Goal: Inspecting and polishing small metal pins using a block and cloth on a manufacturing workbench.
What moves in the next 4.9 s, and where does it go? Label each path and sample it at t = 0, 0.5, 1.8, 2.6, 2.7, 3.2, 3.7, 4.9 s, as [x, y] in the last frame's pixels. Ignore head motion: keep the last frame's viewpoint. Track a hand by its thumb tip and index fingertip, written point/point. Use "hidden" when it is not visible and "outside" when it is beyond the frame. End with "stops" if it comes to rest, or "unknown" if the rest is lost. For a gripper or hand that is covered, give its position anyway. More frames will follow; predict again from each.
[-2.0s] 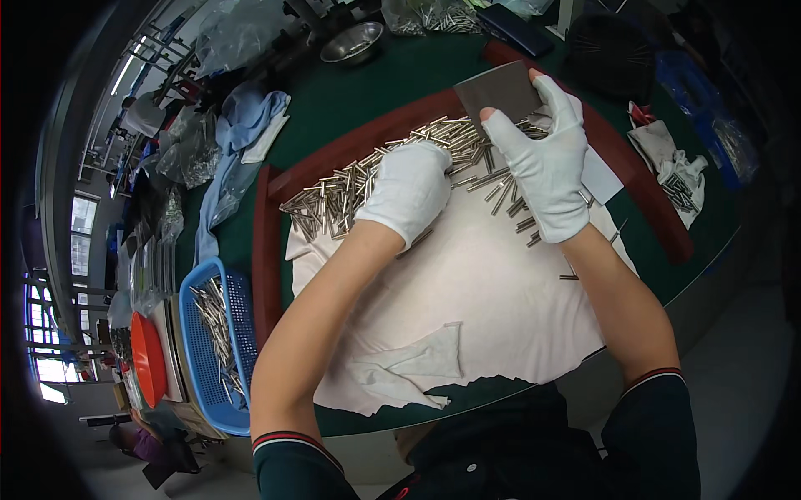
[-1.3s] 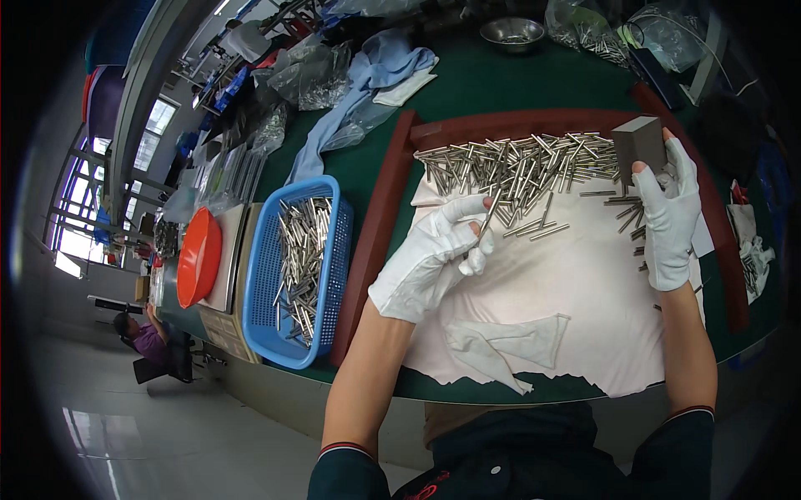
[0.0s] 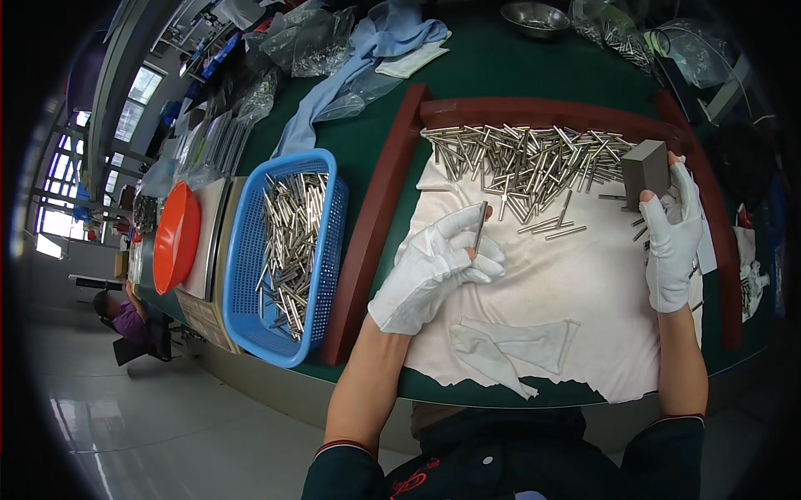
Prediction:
gray sanding block: [645, 172] [642, 174] [555, 239] [557, 237] [565, 245] [566, 244] [564, 244] [560, 238]
small metal pin: [479, 227] [483, 228] [526, 271] [535, 275] [521, 274] [524, 271] [527, 272] [534, 270]
left hand: [475, 254]/[481, 213] [480, 254]/[482, 212] [533, 282]/[534, 232] [544, 291]/[555, 273] [526, 289]/[542, 275] [530, 277]/[541, 268] [526, 286]/[541, 271] [530, 289]/[551, 269]
right hand: [637, 189]/[665, 155] [636, 189]/[664, 154] [557, 283]/[575, 201] [554, 279]/[580, 196] [558, 284]/[584, 201] stops

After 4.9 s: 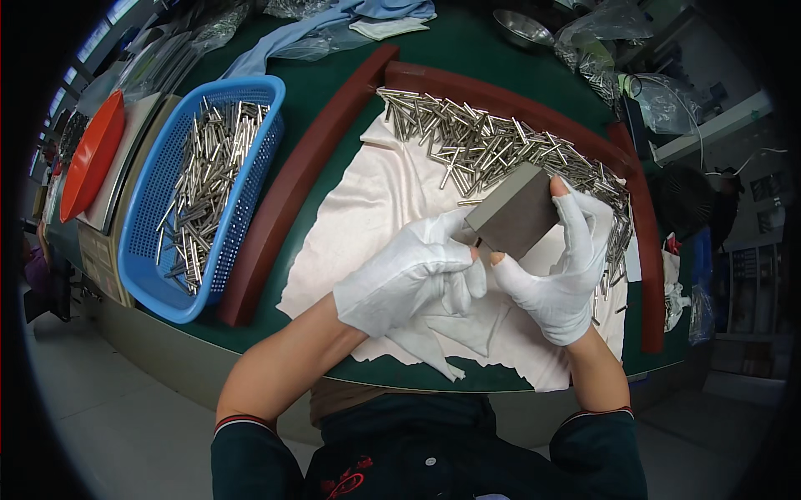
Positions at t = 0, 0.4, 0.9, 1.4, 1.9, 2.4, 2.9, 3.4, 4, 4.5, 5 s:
gray sanding block: [514, 211] [516, 211] [518, 215] [519, 217] [522, 219] [522, 218] [520, 218] [520, 215] [534, 211] [517, 214] [510, 217]
small metal pin: [478, 241] [483, 242] [479, 241] [479, 239] [479, 240] [481, 240] [476, 239] [478, 238] [476, 223] [473, 242] [473, 247]
left hand: [474, 258]/[492, 245] [478, 238]/[491, 219] [482, 244]/[497, 238] [474, 246]/[494, 216] [466, 253]/[492, 217] [466, 255]/[494, 228] [459, 256]/[494, 214] [466, 254]/[491, 232] [449, 244]/[485, 205] [459, 247]/[480, 242] [465, 253]/[481, 228]
right hand: [499, 256]/[554, 180] [499, 254]/[553, 177] [501, 257]/[552, 183] [499, 260]/[554, 186] [499, 258]/[560, 185] [496, 259]/[557, 184] [499, 256]/[560, 183] [500, 254]/[559, 181] [510, 249]/[572, 182] [494, 253]/[558, 180] [495, 256]/[554, 182]

